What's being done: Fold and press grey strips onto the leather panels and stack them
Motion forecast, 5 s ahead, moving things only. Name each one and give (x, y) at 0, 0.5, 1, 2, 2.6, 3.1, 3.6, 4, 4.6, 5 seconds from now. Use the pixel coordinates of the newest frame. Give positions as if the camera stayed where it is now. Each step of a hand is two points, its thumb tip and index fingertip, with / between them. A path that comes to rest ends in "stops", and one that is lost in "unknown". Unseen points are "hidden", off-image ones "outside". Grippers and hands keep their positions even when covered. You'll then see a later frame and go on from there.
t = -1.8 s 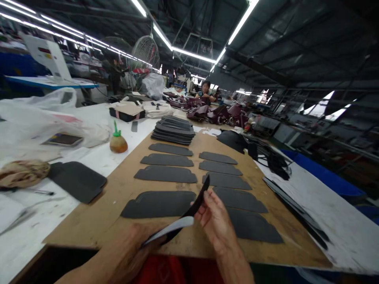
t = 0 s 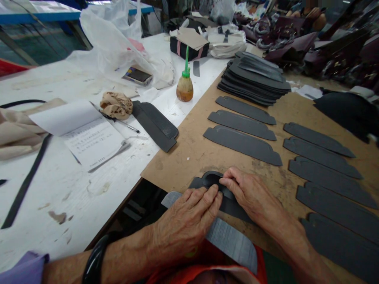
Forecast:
glossy black strip with grey back: (218, 184) (217, 183) (244, 195) (235, 186) (240, 187) (240, 185) (236, 186) (237, 186) (255, 188) (240, 183)
glossy black strip with grey back: (218, 231) (217, 230) (214, 229) (214, 223) (213, 223) (213, 223) (213, 225) (213, 216) (210, 199) (207, 189)
left hand: (206, 223)/(221, 198) (208, 219)/(220, 197) (201, 217)/(221, 196) (206, 218)/(225, 194) (203, 215)/(223, 193) (193, 204)/(228, 193) (189, 207)/(219, 193) (195, 203)/(231, 191) (296, 236)/(317, 216) (210, 182)/(214, 172)
right hand: (222, 180)/(224, 186) (221, 182)/(221, 181) (280, 208)/(274, 197) (277, 199)/(275, 194) (289, 200)/(288, 191) (331, 218)/(325, 208) (237, 215)/(242, 191) (238, 217)/(244, 188) (250, 218)/(254, 186) (365, 239)/(322, 217)

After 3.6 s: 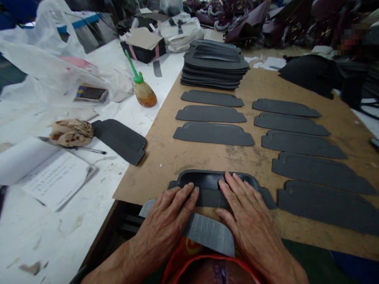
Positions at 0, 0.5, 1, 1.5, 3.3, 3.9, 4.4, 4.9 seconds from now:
glossy black strip with grey back: (212, 180) (212, 180) (225, 179) (220, 174) (209, 178) (215, 177) (210, 179) (210, 179)
glossy black strip with grey back: (194, 226) (191, 218) (188, 202) (186, 192) hidden (210, 200) (248, 218) (253, 218)
crumpled beige rag: (72, 133) (72, 133) (72, 133) (72, 133) (72, 133) (145, 88) (319, 224) (279, 192)
left hand: (169, 216)/(196, 193) (173, 211)/(203, 189) (276, 209)/(286, 187) (184, 185)/(192, 172) (239, 205)/(240, 199) (248, 215)/(250, 194) (236, 207)/(253, 192) (236, 204)/(256, 190)
right hand: (219, 208)/(218, 183) (218, 210)/(219, 180) (224, 209)/(227, 176) (317, 201)/(283, 190) (76, 127)/(63, 114) (106, 93)/(104, 78) (311, 211)/(302, 205) (277, 182)/(271, 185)

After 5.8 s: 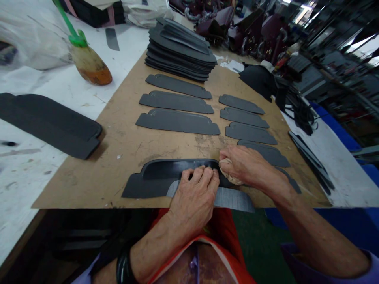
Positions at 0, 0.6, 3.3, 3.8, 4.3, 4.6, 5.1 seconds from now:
glossy black strip with grey back: (178, 169) (181, 169) (195, 172) (186, 172) (188, 171) (189, 182) (196, 190)
glossy black strip with grey back: (218, 197) (218, 197) (169, 207) (172, 211) (153, 215) (154, 237) (98, 264)
dark grey leather panel: (172, 181) (172, 181) (172, 181) (172, 181) (172, 181) (172, 181) (191, 192)
crumpled beige rag: (230, 170) (265, 185) hidden hidden hidden hidden hidden
left hand: (210, 191)/(217, 172) (206, 194)/(217, 172) (145, 219)/(175, 176) (150, 209)/(175, 175) (123, 219)/(157, 178) (138, 223)/(156, 193) (119, 248)/(132, 233)
right hand: (228, 162)/(226, 169) (249, 182)/(249, 183) unknown

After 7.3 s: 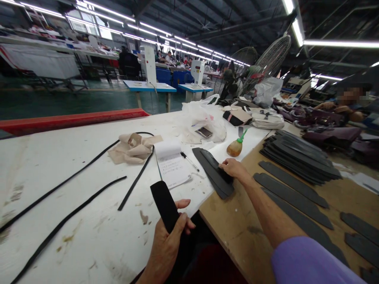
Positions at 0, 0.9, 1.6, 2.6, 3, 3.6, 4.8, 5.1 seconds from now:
glossy black strip with grey back: (219, 168) (204, 158) (198, 151) stops
glossy black strip with grey back: (169, 213) (171, 215) hidden outside outside outside (293, 275) (295, 275)
dark grey leather panel: (217, 172) (202, 162) (196, 156) stops
dark grey leather panel: (296, 219) (296, 219) (297, 216) (328, 276) (300, 262) outside outside outside
grey leather panel with black strip: (210, 174) (201, 169) (200, 166) stops
right hand: (219, 166)/(222, 166) (205, 156)/(208, 155) (263, 205)/(256, 195) outside outside outside outside outside

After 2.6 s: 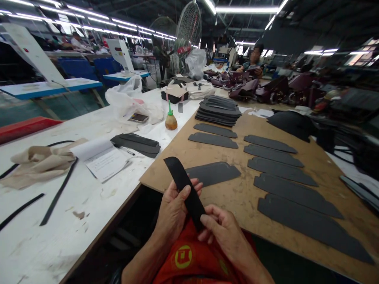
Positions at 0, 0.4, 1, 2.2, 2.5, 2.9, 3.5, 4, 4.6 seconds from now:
glossy black strip with grey back: (188, 193) (232, 176) (222, 184) (211, 187) (210, 186) (210, 184) (207, 184) (212, 187) (209, 182)
dark grey leather panel: (207, 174) (206, 177) (216, 192) (207, 194) stops
left hand: (191, 184)/(188, 177) (208, 195)/(212, 184) (203, 207)/(208, 199) (190, 200)/(196, 188) (191, 198)/(197, 186) (190, 196)/(197, 186) (191, 196)/(198, 183) (191, 195)/(197, 186) (193, 195)/(201, 181)
right hand: (200, 216)/(196, 219) (254, 191)/(250, 191) (248, 189)/(246, 190) (233, 191)/(236, 193) (232, 190)/(234, 192) (234, 189)/(233, 188) (235, 195)/(235, 193) (235, 196)/(239, 197) (242, 193)/(243, 188)

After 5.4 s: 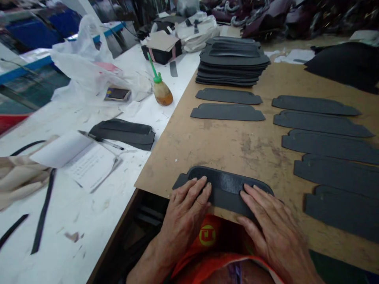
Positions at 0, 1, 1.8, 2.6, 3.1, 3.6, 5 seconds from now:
glossy black strip with grey back: (228, 182) (227, 182) (231, 189) (237, 215) (236, 219) (245, 228) (240, 191)
dark grey leather panel: (225, 196) (225, 196) (225, 196) (235, 227) (234, 231) (242, 240) (240, 205)
left hand: (203, 203)/(211, 190) (212, 210)/(210, 184) (210, 213)/(209, 188) (192, 230)/(186, 224) (200, 228)/(201, 219) (206, 238)/(202, 223) (261, 214)/(279, 209)
right hand: (244, 218)/(242, 197) (246, 222)/(244, 198) (269, 231)/(267, 211) (277, 247)/(275, 231) (285, 251)/(281, 235) (311, 253)/(293, 214) (303, 213)/(290, 199)

